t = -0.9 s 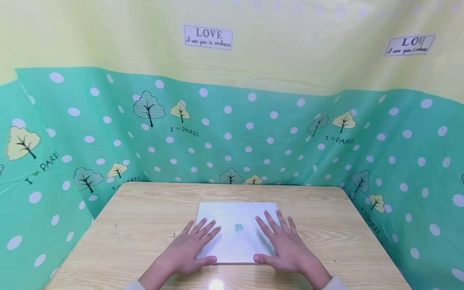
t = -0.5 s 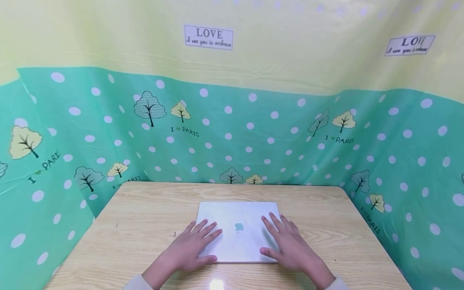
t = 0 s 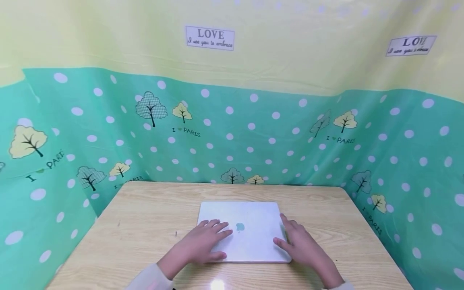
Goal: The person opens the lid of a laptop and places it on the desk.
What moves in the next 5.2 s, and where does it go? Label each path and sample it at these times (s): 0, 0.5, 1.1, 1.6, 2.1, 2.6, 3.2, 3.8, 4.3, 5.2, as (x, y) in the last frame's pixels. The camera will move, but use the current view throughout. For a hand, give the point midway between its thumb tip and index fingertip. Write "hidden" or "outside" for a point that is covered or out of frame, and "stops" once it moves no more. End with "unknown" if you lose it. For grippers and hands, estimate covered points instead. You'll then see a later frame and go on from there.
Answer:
left hand: (227, 246) (239, 248) (244, 251) (247, 254) (246, 255) (246, 253) (246, 250) (246, 243) (246, 237) (246, 225)
right hand: (276, 228) (283, 234) (286, 252) stops

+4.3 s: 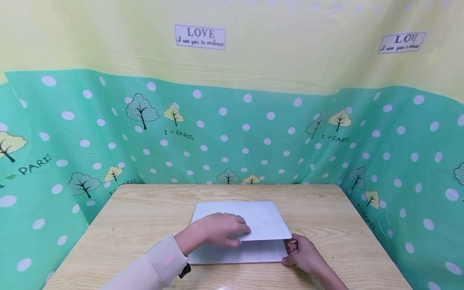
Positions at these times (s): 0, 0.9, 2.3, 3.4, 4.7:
silver laptop: (237, 229) (238, 229) (237, 225) (238, 220) (237, 213)
left hand: (242, 240) (242, 229) (240, 200) (239, 180) (237, 161)

